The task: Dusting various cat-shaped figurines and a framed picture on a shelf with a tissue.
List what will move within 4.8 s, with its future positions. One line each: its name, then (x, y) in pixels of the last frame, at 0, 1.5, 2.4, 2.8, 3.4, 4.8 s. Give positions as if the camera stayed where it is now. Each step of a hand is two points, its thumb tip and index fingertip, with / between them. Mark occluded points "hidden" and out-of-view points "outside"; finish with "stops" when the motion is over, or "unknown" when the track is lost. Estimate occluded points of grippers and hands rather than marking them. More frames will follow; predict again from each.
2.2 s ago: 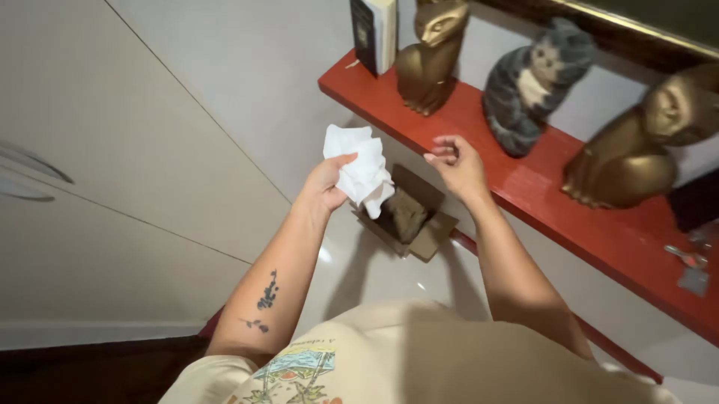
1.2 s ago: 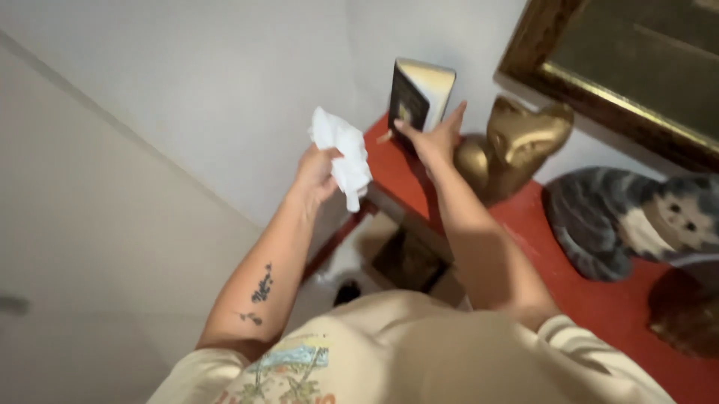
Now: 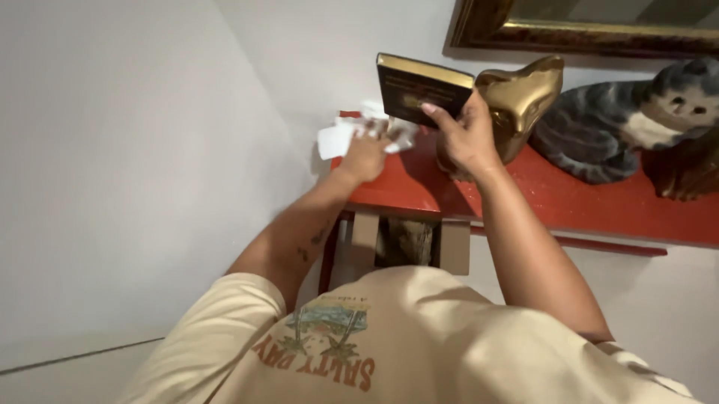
white tissue: (362, 132) (329, 139) (351, 126) (338, 140) (397, 124) (438, 139)
black book with gold lettering: (422, 92) (370, 114) (372, 96) stops
gold cat figurine: (515, 112) (515, 112) (515, 112) (515, 112) (491, 117) (492, 121)
left hand: (379, 157)/(389, 141) (298, 128)/(308, 122) (343, 108)/(339, 94) (329, 119)/(336, 117) (389, 118)/(391, 101) (441, 134)/(445, 133)
right hand: (428, 105)/(438, 93) (371, 137)/(389, 89) (373, 115)/(412, 68) (372, 125)/(423, 78) (478, 135)/(520, 97) (483, 144)/(511, 97)

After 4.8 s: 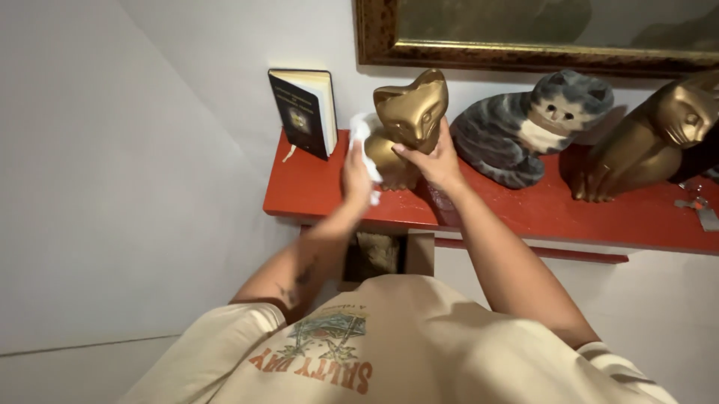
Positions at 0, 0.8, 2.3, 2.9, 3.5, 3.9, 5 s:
white tissue: (365, 148) (422, 202) (438, 164) (441, 206) (371, 193) (350, 163) (367, 166)
left hand: (365, 143)/(374, 142) (403, 192)/(419, 180) (387, 95)/(396, 100) (390, 99)/(393, 100) (366, 175)/(379, 164) (324, 143)/(350, 141) (308, 110)/(325, 106)
right hand: (397, 150)/(423, 106) (467, 139)/(455, 130) (444, 155)/(433, 146) (492, 193)/(460, 163) (421, 170)/(435, 150) (391, 160)/(454, 92) (397, 150)/(385, 143)

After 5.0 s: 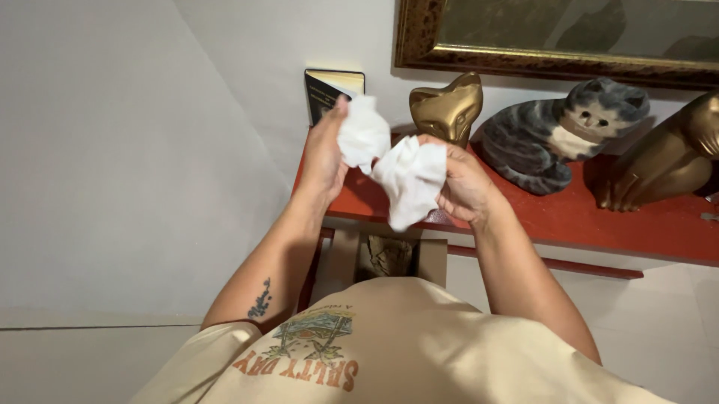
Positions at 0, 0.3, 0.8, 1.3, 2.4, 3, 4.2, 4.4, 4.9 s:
white tissue: (393, 166) (392, 187) (377, 163) (394, 131) (457, 203) (448, 168) (410, 213) (391, 199) (428, 183)
gold cat figurine: (444, 116) (444, 116) (444, 116) (437, 131) (582, 206) (572, 198) (426, 129) (420, 127) (417, 116)
left hand: (338, 110)/(354, 107) (404, 167)/(387, 160) (372, 145)/(375, 133) (387, 130)/(385, 99) (477, 249)/(487, 226) (472, 196)/(480, 181) (402, 216)/(416, 209) (384, 190)/(400, 184) (414, 160)/(431, 161)
right hand: (425, 151)/(413, 144) (426, 141)/(404, 147) (447, 135)/(493, 120) (417, 139)/(452, 111) (555, 223)/(625, 177) (551, 222)/(620, 177) (414, 134)/(453, 101) (407, 133)/(448, 98) (425, 139)/(458, 96)

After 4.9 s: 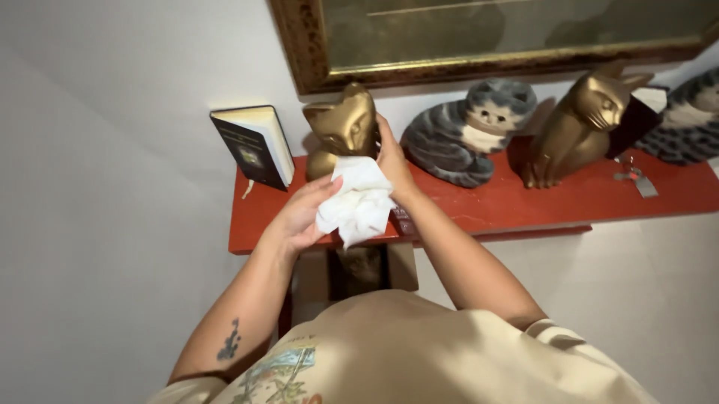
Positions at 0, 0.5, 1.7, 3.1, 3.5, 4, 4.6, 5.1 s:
white tissue: (357, 201) (413, 182) (431, 202) (547, 223) (480, 151) (477, 125) (476, 107) (563, 114)
gray striped cat figurine: (465, 132) (465, 132) (577, 128) (581, 130) (535, 140) (532, 161) (537, 151) (517, 191)
left hand: (338, 182)/(356, 177) (383, 154)/(419, 156) (446, 228)/(443, 197) (545, 226)/(555, 228) (477, 171)/(470, 143) (476, 126)/(466, 119) (498, 141)/(489, 118) (571, 132)/(595, 106)
right hand: (346, 158)/(368, 109) (495, 123)/(557, 105) (564, 124)/(613, 107) (571, 134)/(609, 101) (533, 125)/(548, 106) (536, 139)/(549, 123) (535, 131)/(547, 117) (520, 149)/(535, 110)

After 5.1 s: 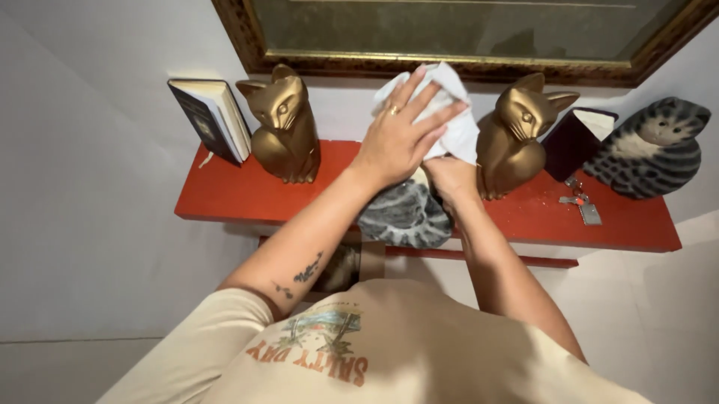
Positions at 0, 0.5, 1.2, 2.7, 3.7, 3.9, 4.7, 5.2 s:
white tissue: (438, 110) (399, 125) (342, 196) (373, 209) (447, 186) (466, 149) (483, 106) (467, 124)
gray striped cat figurine: (413, 185) (421, 166) (419, 113) (391, 129) stops
gold cat figurine: (517, 135) (517, 135) (517, 135) (517, 135) (542, 133) (536, 139) (530, 135) (526, 131)
left hand: (445, 129)/(466, 106) (399, 133)/(412, 130) (321, 177)/(348, 175) (378, 185)/(378, 194) (455, 211)/(453, 195) (460, 155)/(468, 148) (480, 112)/(490, 115) (460, 137)/(466, 129)
right hand: (418, 144)/(442, 110) (426, 159)/(434, 130) (421, 101)/(452, 83) (396, 155)/(422, 111) (498, 169)/(521, 132) (495, 173)/(512, 134) (493, 174)/(512, 133) (496, 174)/(512, 128)

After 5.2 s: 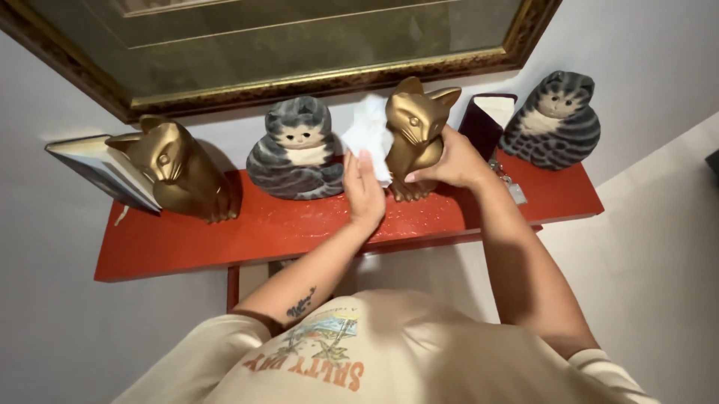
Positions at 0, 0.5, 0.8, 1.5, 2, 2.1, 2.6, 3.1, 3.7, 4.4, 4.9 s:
white tissue: (368, 135) (454, 84) (432, 89) (376, 168) (378, 155) (385, 162) (433, 207) (406, 185) (465, 184) (433, 136) (429, 155)
gold cat figurine: (416, 138) (412, 122) (414, 143) (440, 127) (461, 101) (459, 96) (431, 121) (413, 120) (431, 109) (405, 124) (407, 127)
left hand: (363, 151)/(371, 139) (469, 125)/(464, 118) (439, 118)/(438, 106) (397, 185)/(390, 167) (410, 169)/(408, 159) (420, 172)/(418, 163) (431, 226)/(440, 216) (381, 167)/(391, 158) (467, 163)/(448, 147) (426, 155)/(377, 111) (415, 147)/(380, 111)
right hand: (409, 179)/(419, 129) (418, 165)/(412, 137) (417, 177)/(417, 138) (437, 172)/(442, 131) (455, 149)/(467, 102) (454, 146)/(468, 100) (430, 167)/(432, 123) (420, 171)/(420, 129) (467, 185)/(452, 162) (431, 137)/(422, 134) (434, 138)/(414, 136)

